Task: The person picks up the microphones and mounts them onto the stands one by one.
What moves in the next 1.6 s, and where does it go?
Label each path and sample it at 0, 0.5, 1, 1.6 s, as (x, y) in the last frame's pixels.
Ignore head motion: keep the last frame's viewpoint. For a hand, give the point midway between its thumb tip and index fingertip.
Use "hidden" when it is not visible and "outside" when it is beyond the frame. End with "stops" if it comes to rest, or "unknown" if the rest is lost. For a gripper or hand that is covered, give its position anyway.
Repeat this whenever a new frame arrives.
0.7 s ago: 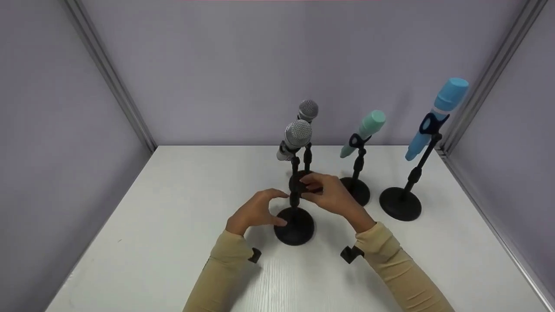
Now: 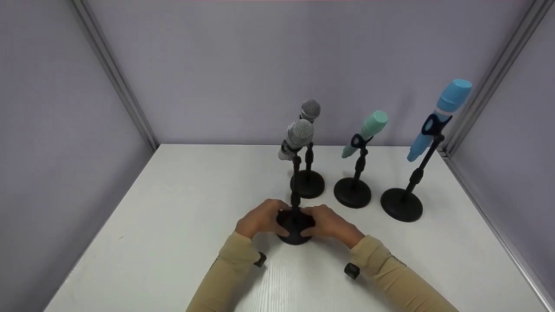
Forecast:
black stand with silver microphone: (296, 184) (288, 181) (270, 174) (254, 166)
left hand: (288, 223) (282, 221) (266, 214) (251, 206)
right hand: (299, 222) (290, 221) (275, 213) (260, 204)

